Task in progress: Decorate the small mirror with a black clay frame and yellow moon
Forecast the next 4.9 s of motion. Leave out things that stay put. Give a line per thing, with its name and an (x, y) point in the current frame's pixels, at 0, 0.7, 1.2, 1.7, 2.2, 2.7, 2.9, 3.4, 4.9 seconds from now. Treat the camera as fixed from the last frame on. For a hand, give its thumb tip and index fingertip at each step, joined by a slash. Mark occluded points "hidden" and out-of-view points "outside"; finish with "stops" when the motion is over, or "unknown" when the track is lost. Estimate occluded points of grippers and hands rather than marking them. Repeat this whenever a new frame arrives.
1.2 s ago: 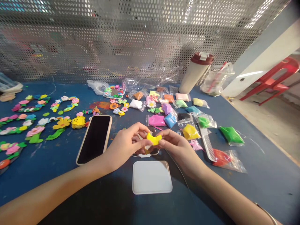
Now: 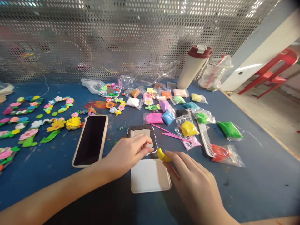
yellow clay crescent moon: (162, 156) (152, 140) (155, 139) (149, 139) (153, 143) (153, 142) (152, 144) (156, 142) (157, 148)
left hand: (152, 148)/(151, 149) (152, 141)/(148, 135) (149, 138)/(148, 135) (149, 136)/(146, 133) (142, 125)/(143, 127) (156, 139)/(156, 138) (155, 139)/(156, 140) (152, 133)/(150, 134) (153, 153)/(153, 148)
right hand: (170, 160)/(166, 159) (155, 144)/(157, 138) (158, 134)/(154, 134) (157, 126)/(154, 134) (155, 147)/(159, 150) (152, 149)/(158, 150) (163, 140)/(162, 137) (157, 140)/(154, 132) (160, 151)/(154, 146)

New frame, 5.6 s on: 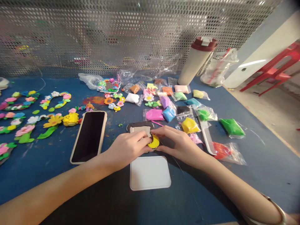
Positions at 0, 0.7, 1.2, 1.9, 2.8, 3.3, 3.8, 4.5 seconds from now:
left hand: (152, 148)/(149, 144) (152, 146)/(146, 142) (152, 144)/(148, 142) (155, 149)/(146, 146) (152, 149)/(150, 137) (137, 122)/(144, 115) (129, 118)/(132, 115) (157, 152)/(149, 144)
right hand: (157, 147)/(150, 134) (158, 144)/(150, 133) (159, 144)/(152, 132) (158, 145)/(151, 134) (162, 140)/(154, 130) (173, 137)/(161, 132) (163, 143)/(165, 144) (167, 142)/(166, 145)

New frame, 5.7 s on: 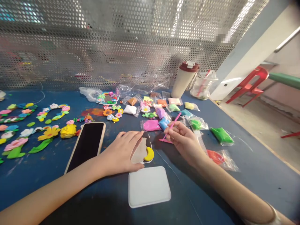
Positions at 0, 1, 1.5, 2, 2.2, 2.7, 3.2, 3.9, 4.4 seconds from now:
pink pointed sculpting tool: (172, 126) (143, 138) (153, 131) (168, 142) (168, 137) (161, 131) stops
left hand: (143, 164)/(144, 135) (145, 165)/(144, 130) (147, 167)/(142, 134) (147, 159)/(145, 137) (150, 162)/(142, 152) (153, 158)/(148, 147) (151, 156)/(149, 149) stops
right hand: (171, 126)/(173, 126) (144, 125)/(149, 133) (150, 117)/(153, 124) (165, 137)/(169, 140) (164, 138)/(168, 144) (157, 134)/(157, 138) (157, 131)/(158, 136) stops

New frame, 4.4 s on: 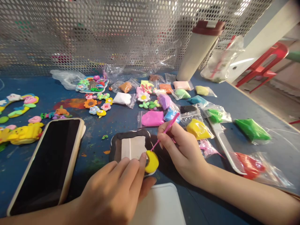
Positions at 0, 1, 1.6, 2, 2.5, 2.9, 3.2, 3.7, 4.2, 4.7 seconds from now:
pink pointed sculpting tool: (165, 131) (164, 148) (181, 151) (181, 149) (176, 144) (174, 146) (180, 145) (177, 152) (179, 152) (176, 163)
left hand: (150, 175)/(148, 159) (151, 178)/(146, 161) (151, 180)/(146, 159) (156, 189)/(146, 159) (155, 184)/(145, 158) stops
right hand: (160, 133)/(161, 141) (157, 151)/(159, 161) (165, 152)/(165, 161) (172, 151)/(174, 164) (167, 147)/(168, 155) (166, 148)/(167, 156) (170, 148)/(169, 155) (167, 154)/(167, 164) (170, 154)/(169, 164) (164, 165)/(163, 174)

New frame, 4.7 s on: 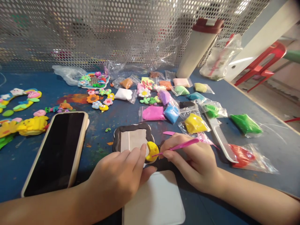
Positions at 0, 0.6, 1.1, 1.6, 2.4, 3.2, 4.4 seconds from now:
pink pointed sculpting tool: (175, 148) (172, 149) (182, 150) (178, 150) (170, 145) (168, 146) (174, 160)
left hand: (154, 168)/(148, 148) (154, 167)/(148, 148) (154, 167)/(148, 149) (153, 165)/(149, 148) (154, 165)/(146, 147) (150, 160)/(148, 147) (148, 161)/(147, 148)
right hand: (165, 150)/(163, 158) (162, 152)/(163, 160) (170, 152)/(169, 162) (168, 151)/(168, 161) (161, 149)/(161, 158) (159, 149)/(159, 158) (163, 159)/(160, 169)

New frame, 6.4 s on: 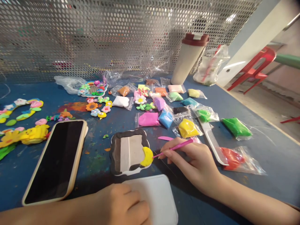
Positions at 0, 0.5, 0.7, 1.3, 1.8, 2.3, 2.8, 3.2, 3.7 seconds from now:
pink pointed sculpting tool: (173, 148) (191, 150) (182, 151) (177, 150) (177, 153) (211, 144) (183, 147) (178, 149) (172, 157)
left hand: (145, 224)/outside outside outside outside outside outside outside outside outside
right hand: (166, 150)/(165, 161) (183, 144)/(172, 143) (182, 148)/(167, 146) (170, 150)/(168, 165) (169, 153)/(165, 164) (189, 141)/(181, 144) (180, 143)/(167, 142) (174, 145)/(164, 147) (174, 149)/(165, 150)

